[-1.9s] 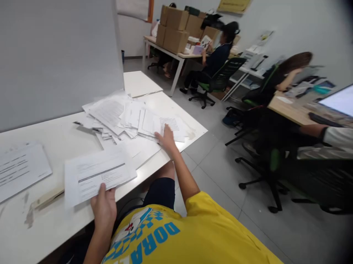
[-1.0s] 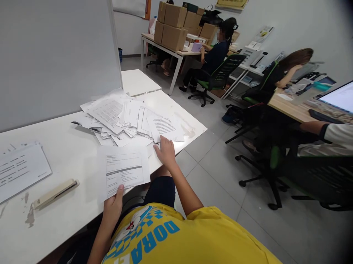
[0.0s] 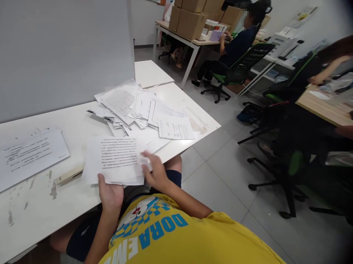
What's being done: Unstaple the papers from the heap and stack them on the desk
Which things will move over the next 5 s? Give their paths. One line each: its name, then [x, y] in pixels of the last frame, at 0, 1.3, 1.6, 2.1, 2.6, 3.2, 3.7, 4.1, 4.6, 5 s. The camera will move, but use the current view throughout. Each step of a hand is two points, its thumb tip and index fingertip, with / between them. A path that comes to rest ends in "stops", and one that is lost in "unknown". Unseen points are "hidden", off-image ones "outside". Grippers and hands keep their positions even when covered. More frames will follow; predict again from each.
paper with dense text block: [117, 158] [110, 178] [101, 176] [121, 166] [121, 167] [123, 169] [121, 169] [119, 169] [13, 113] [28, 160]
cream stapler: [71, 176] [71, 176] [72, 177] [74, 179] [75, 176] [77, 175] [77, 175] [78, 177] [75, 177] [75, 177]
left hand: [98, 172]/[105, 161] [93, 186]/[69, 179] [80, 186]/[70, 183] [74, 187]/[68, 179] [93, 183]/[87, 170] [88, 184]/[86, 168] [84, 186]/[86, 167] [84, 189]/[88, 169] [63, 192]/[51, 179] [48, 178]/[24, 167]
right hand: [142, 167]/[142, 151] [138, 165]/[137, 160] [138, 166]/[135, 165] [144, 162]/[140, 157] [145, 162]/[141, 158] [144, 163]/[140, 159] [143, 162]/[139, 158] [141, 162]/[137, 159] [78, 126]/[76, 123] [66, 150]/[64, 134]

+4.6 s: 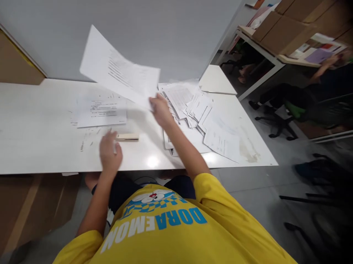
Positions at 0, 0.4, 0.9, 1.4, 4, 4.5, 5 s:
paper with dense text block: [120, 72] [106, 110] [93, 105] [99, 103] stops
printed form with columns of fields: [222, 141] [222, 141] [222, 141] [227, 138] [217, 123] [173, 148] [176, 155]
left hand: [118, 143]/[115, 130] [111, 128]/[102, 113] [107, 119]/[104, 111] [109, 118]/[107, 109] unknown
right hand: [149, 99]/[148, 96] [127, 114]/[129, 102] [137, 113]/[129, 105] [205, 131]/[212, 123] [220, 136]/[221, 126] [162, 166]/[160, 146] [194, 144]/[196, 129]

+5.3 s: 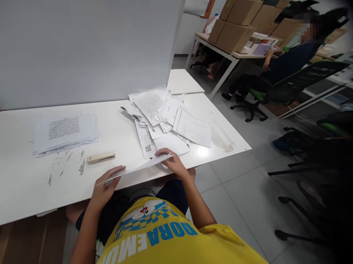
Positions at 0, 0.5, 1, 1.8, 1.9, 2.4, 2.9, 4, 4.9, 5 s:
printed form with columns of fields: [137, 168] [136, 161] [137, 168] [135, 165] [135, 166] [141, 146] [60, 133] stops
paper with round seal: hidden hidden hidden hidden hidden hidden hidden [182, 130] [124, 165] [123, 162]
left hand: [121, 177]/[124, 168] [102, 167]/[103, 162] [107, 168]/[109, 154] [104, 169]/[112, 156] [104, 170]/[112, 156] [98, 170]/[99, 157] [74, 168]/[58, 157] [93, 163]/[94, 155] [131, 157]/[129, 152] [132, 157]/[130, 152]
right hand: [158, 158]/[155, 156] [158, 161]/[156, 156] [159, 164]/[157, 160] [157, 163]/[155, 158] [157, 162]/[155, 158] [166, 143]/[165, 139] [95, 131]/[94, 131] [184, 143]/[182, 132] [171, 154]/[173, 147] [172, 155]/[173, 149]

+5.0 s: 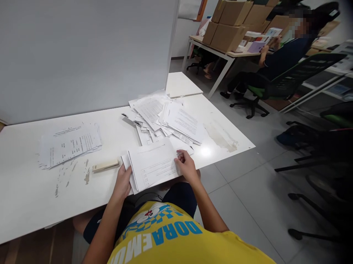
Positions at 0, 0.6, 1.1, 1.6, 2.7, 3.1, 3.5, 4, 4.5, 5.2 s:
paper with round seal: [129, 169] [131, 171] [129, 172] [133, 173] [129, 173] [142, 163] [146, 166] [151, 171] [154, 166] [145, 174]
paper with faint table: [154, 164] [160, 163] [158, 168] [159, 168] [156, 168] [185, 133] [188, 129] [197, 142] stops
left hand: [137, 163]/[134, 159] [137, 164]/[134, 162] [125, 162]/[132, 158] [131, 164]/[136, 162] [129, 167]/[115, 159] [124, 168]/[112, 161] unknown
right hand: [176, 158]/[176, 152] [181, 156]/[185, 157] [178, 161]/[184, 162] [177, 161]/[183, 163] [181, 159]/[185, 162] [204, 138]/[208, 140] [192, 144]/[193, 137] [172, 162]/[172, 161] [175, 161]/[173, 158] [163, 166]/[159, 161]

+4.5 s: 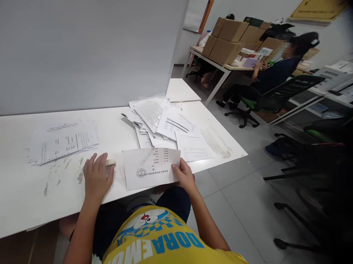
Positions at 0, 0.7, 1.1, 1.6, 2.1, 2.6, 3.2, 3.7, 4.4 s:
paper with round seal: [152, 167] [139, 176] [139, 172] [139, 176] [89, 131] [65, 136] [76, 134] stops
cream stapler: [106, 164] [99, 167] [102, 165] [99, 169] [89, 174] [97, 160] [115, 158] stops
left hand: [114, 167]/[107, 156] [107, 171]/[114, 160] [110, 170]/[118, 161] [111, 168]/[117, 161] [112, 169]/[115, 161] [110, 166]/[112, 159] [112, 165]/[114, 156] stops
right hand: [172, 164]/[170, 160] [160, 168]/[156, 163] [160, 167]/[158, 162] [160, 167]/[156, 163] [119, 131]/[116, 128] [96, 129]/[105, 118] [182, 145]/[178, 140] [173, 139]/[171, 131] [177, 145]/[172, 135]

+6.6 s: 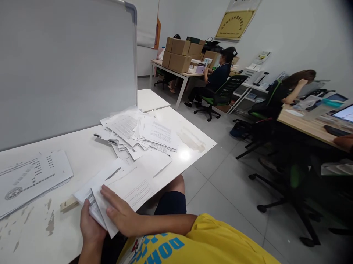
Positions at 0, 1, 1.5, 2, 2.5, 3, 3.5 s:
paper with faint table: [126, 194] [119, 197] [115, 196] [131, 202] [128, 195] stops
cream stapler: [68, 204] [68, 204] [68, 204] [68, 204] [76, 206] [74, 203] [77, 199]
left hand: [90, 196]/[100, 189] [99, 216]/[95, 203] [89, 196]/[73, 185] [79, 210]/[75, 199] [94, 208]/[96, 188] stops
right hand: [104, 210]/[102, 188] [146, 182]/[144, 180] [149, 180]/[147, 174] [153, 185]/[150, 175] [149, 182]/[147, 172] stops

